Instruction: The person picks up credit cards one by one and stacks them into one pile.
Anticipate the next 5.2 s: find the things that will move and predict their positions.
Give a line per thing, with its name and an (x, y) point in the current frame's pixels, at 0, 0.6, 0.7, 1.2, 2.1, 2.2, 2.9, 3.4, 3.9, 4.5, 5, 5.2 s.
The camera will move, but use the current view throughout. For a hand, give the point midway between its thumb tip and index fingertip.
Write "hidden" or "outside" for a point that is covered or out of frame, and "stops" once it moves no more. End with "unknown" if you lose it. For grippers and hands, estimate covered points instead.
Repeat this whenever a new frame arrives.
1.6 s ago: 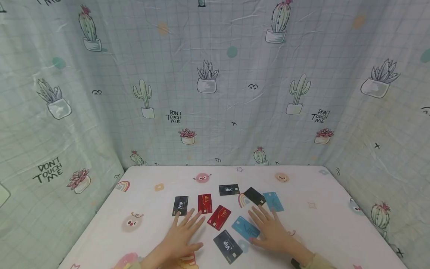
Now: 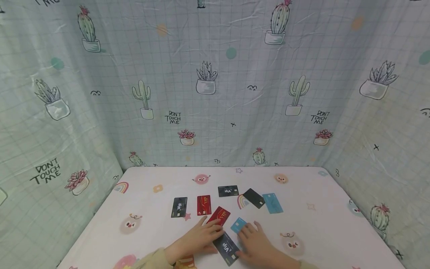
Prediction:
black VIP card: (227, 249) (227, 249) (226, 248) (227, 249) (226, 247) (226, 247) (224, 245) (224, 245) (225, 243) (220, 242) (213, 242) (210, 242)
left hand: (221, 244) (223, 244) (223, 244) (223, 245) (222, 246) (221, 245) (220, 245) (220, 245) (219, 243) (213, 245) (207, 245) (205, 245)
right hand: (235, 246) (228, 253) (227, 253) (227, 255) (228, 252) (228, 252) (227, 251) (227, 250) (230, 247) (225, 244) (219, 243) (216, 243)

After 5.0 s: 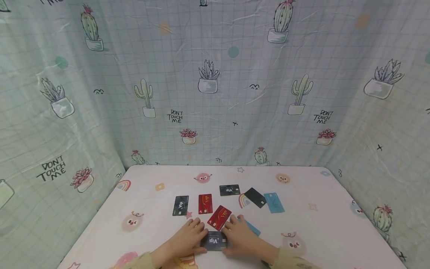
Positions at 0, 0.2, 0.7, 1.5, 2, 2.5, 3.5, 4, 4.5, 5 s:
black VIP card: (214, 241) (211, 241) (205, 238) (200, 234) (200, 235) (200, 234) (200, 234) (201, 238) stops
left hand: (207, 244) (205, 244) (199, 240) (194, 236) (194, 236) (194, 237) (194, 238) (195, 237) (200, 235) (207, 231)
right hand: (219, 242) (217, 242) (212, 242) (207, 237) (206, 237) (206, 238) (206, 237) (210, 236) (218, 237) (224, 234)

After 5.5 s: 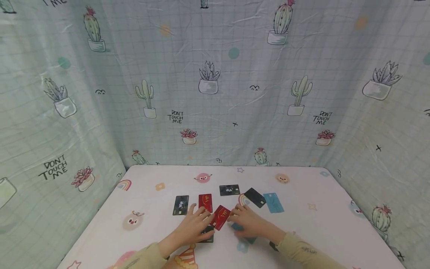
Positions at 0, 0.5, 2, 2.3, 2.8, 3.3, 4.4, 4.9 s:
left hand: (213, 225) (216, 222) (217, 222) (219, 222) stops
right hand: (229, 228) (229, 220) (222, 216) (223, 217) stops

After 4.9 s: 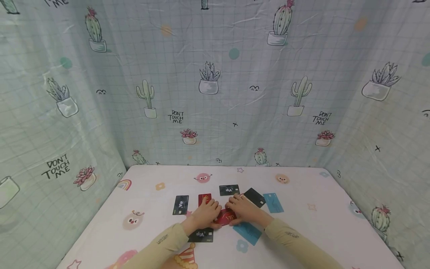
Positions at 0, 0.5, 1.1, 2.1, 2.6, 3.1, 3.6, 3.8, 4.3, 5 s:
red VIP card: (226, 217) (226, 217) (226, 217) (225, 216) (223, 216) (219, 221) (215, 228) (211, 228) (205, 230) (202, 232)
left hand: (220, 219) (220, 219) (221, 219) (220, 218) (218, 217) (216, 223) (211, 229) (208, 230) (199, 233) (193, 234)
right hand: (225, 218) (226, 218) (226, 218) (224, 217) (222, 217) (219, 221) (216, 228) (213, 228) (209, 230) (207, 234)

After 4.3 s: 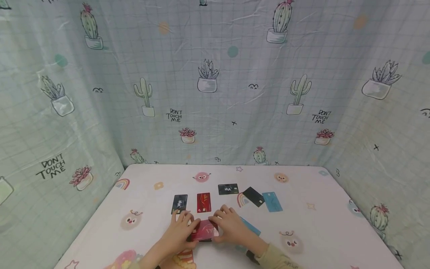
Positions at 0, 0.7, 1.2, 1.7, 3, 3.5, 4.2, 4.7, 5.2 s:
left hand: (198, 233) (192, 234) (190, 235) (191, 236) (191, 235) (191, 236) (192, 235) (203, 232) (216, 231)
right hand: (208, 230) (206, 234) (204, 235) (206, 235) (206, 235) (207, 236) (212, 233) (225, 235) (240, 236)

